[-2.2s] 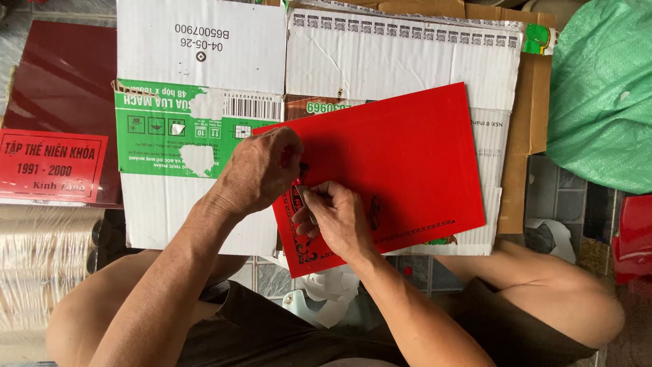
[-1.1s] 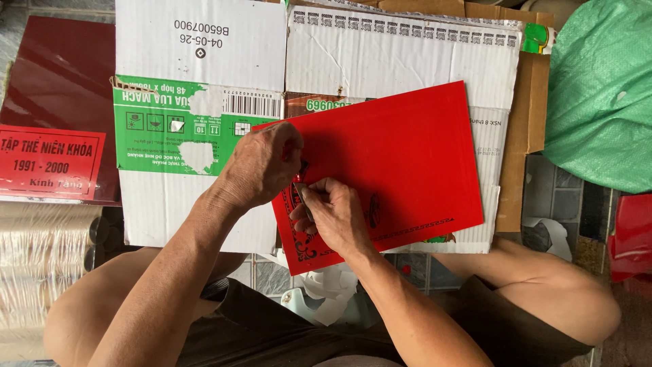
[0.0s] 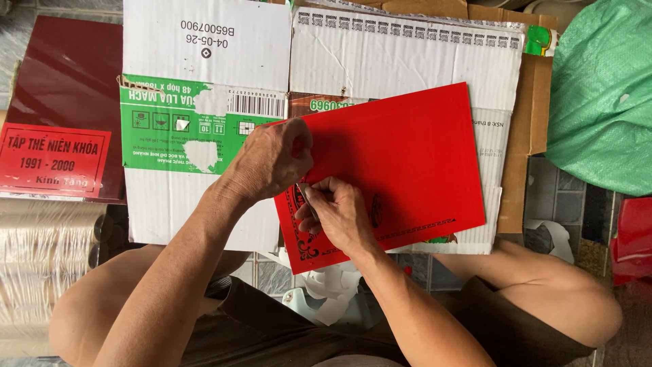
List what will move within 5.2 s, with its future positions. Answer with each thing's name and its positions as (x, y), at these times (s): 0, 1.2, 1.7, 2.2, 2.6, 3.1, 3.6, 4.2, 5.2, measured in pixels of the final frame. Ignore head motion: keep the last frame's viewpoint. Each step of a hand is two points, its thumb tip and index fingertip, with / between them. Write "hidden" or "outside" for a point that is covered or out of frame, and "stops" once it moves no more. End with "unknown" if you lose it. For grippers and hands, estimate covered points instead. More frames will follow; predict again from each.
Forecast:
small tape-wrapped blade: (304, 191) (308, 193) (308, 192) (310, 193) (304, 230) (370, 282) (376, 280) (374, 274) (331, 209)
left hand: (302, 153)/(302, 147) (266, 248)/(270, 236) (286, 237)/(288, 203) (294, 226)/(295, 185) (289, 246)/(288, 230) (285, 302)/(288, 304) (357, 309)/(357, 303) (324, 282)/(322, 286) (317, 242)/(315, 216)
right hand: (308, 188)/(305, 197) (307, 192)/(310, 200) (308, 191)/(313, 198) (310, 192)/(315, 197) (313, 231)/(308, 240) (376, 287)/(370, 287) (382, 282)/(376, 282) (381, 278)/(375, 277) (332, 209)/(333, 217)

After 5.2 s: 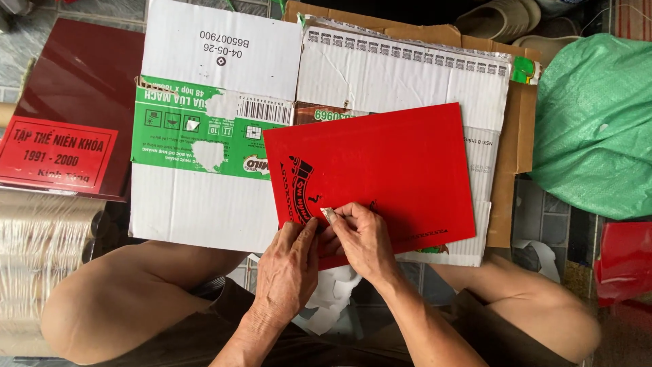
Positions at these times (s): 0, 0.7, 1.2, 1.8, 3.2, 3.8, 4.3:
small tape-wrapped blade: (328, 214) (328, 217) (331, 210) (336, 220) (330, 206) (335, 264) (354, 237)
left hand: (313, 245)/(312, 219) (313, 244)/(316, 211) (315, 226)/(319, 205) (292, 233)/(291, 233) (306, 226)/(312, 197) (295, 259)/(294, 256) (315, 274)/(322, 255)
right hand: (329, 214)/(329, 221) (331, 219)/(330, 224) (337, 212)/(329, 216) (340, 220)/(334, 225) (330, 209)/(323, 213) (343, 268)/(337, 274) (359, 242)/(353, 243)

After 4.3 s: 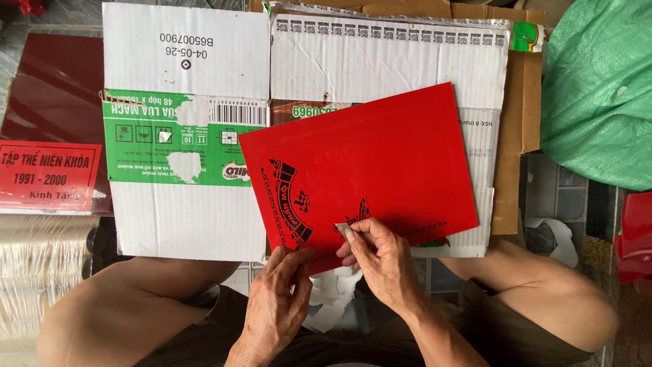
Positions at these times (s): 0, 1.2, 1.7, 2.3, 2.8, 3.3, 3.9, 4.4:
small tape-wrapped blade: (343, 229) (360, 218) (362, 210) (361, 207) (362, 215) (349, 221) stops
left hand: (304, 272)/(311, 252) (324, 278)/(328, 243) (335, 259)/(337, 221) (341, 253)/(342, 215) (338, 268)/(341, 238) (329, 272)/(330, 233) (333, 258)/(334, 219) (337, 249)/(337, 213)
right hand: (348, 235)/(344, 236) (364, 225)/(361, 226) (365, 215)/(362, 215) (364, 210)/(363, 210) (366, 219)/(364, 220) (353, 225)/(352, 228) (351, 223)/(352, 227) (354, 220)/(347, 230)

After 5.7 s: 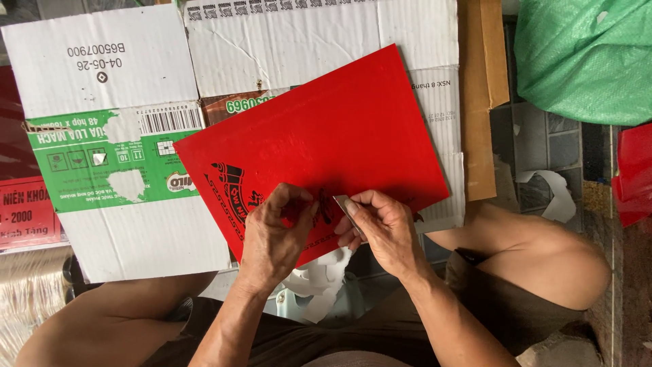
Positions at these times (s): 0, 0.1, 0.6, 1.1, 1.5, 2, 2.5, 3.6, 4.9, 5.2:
small tape-wrapped blade: (343, 203) (341, 208) (333, 212) (327, 202) (328, 192) (327, 190) (332, 200) (330, 182) (329, 195) (337, 185)
left hand: (313, 205)/(308, 202) (309, 214)/(303, 211) (284, 255)/(283, 245) (320, 253)/(311, 241) (317, 229)/(309, 202) (317, 222)/(309, 184) (293, 228)/(292, 222) (319, 217)/(313, 185) (313, 217)/(307, 186) (298, 208)/(295, 203)
right hand: (352, 204)/(345, 209) (352, 210)/(345, 216) (336, 217)/(332, 219) (332, 207)/(330, 207) (331, 196)/(331, 199) (331, 190)/(327, 195) (337, 203)/(333, 206) (333, 185)/(333, 188) (331, 193)/(327, 199) (342, 191)/(337, 194)

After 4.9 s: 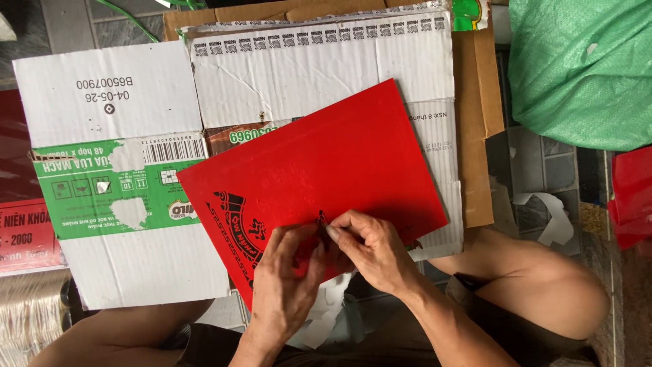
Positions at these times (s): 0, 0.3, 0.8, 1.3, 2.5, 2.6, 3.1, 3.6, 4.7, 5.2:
red plaque with black ornamental design: (319, 198) (319, 198) (319, 198) (319, 198) (319, 198) (319, 198) (319, 198) (310, 206) (287, 217) (282, 232)
small tape-wrapped blade: (331, 230) (339, 220) (333, 213) (334, 221) (331, 203) (332, 203) (358, 243) (434, 190) (401, 257) (303, 235)
left hand: (315, 253)/(309, 220) (299, 243)/(296, 237) (319, 248)/(317, 222) (318, 246)/(314, 217) (320, 236)/(314, 198) (317, 234)/(312, 200) (279, 281)/(279, 274) (238, 286)/(225, 263) (181, 249)/(179, 231) (293, 285)/(283, 257)
right hand: (333, 228)/(329, 234) (344, 226)/(339, 228) (336, 216)/(337, 217) (338, 218)/(329, 226) (333, 203)/(333, 207) (335, 201)/(329, 208) (368, 248)/(359, 251) (435, 190)/(436, 188) (405, 260)/(401, 259) (302, 237)/(306, 240)

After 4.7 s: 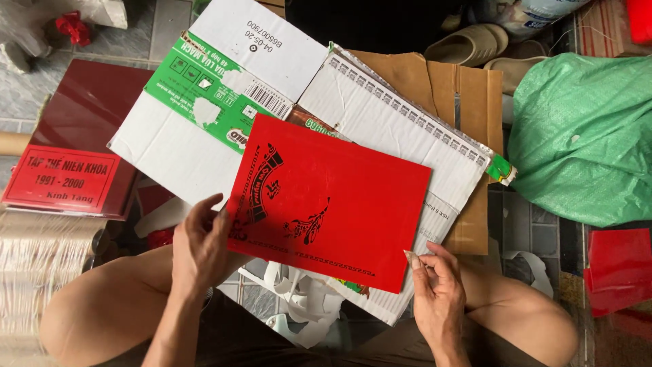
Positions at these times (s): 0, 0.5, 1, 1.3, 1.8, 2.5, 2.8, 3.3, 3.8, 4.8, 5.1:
small tape-wrapped blade: (412, 259) (335, 222) (333, 221) (336, 222) (334, 237) (331, 226) (331, 227) (323, 247) (330, 231) (330, 229) (331, 223)
left hand: (227, 213)/(227, 200) (321, 260)/(317, 235) (322, 250)/(318, 220) (325, 246)/(322, 215) (292, 250)/(293, 248) (312, 265)/(314, 236) (318, 260)/(316, 221) (308, 249)/(307, 246) (309, 264)/(311, 237) (314, 262)/(315, 224) (316, 246)/(317, 218)
right hand: (414, 261)/(410, 261) (335, 222)/(336, 227) (335, 221)/(336, 227) (337, 220)/(335, 227) (335, 240)/(331, 245) (331, 227)/(332, 233) (331, 225)/(334, 232) (330, 245)/(326, 252) (330, 231)/(332, 236) (329, 228)/(331, 233) (331, 225)/(325, 233)

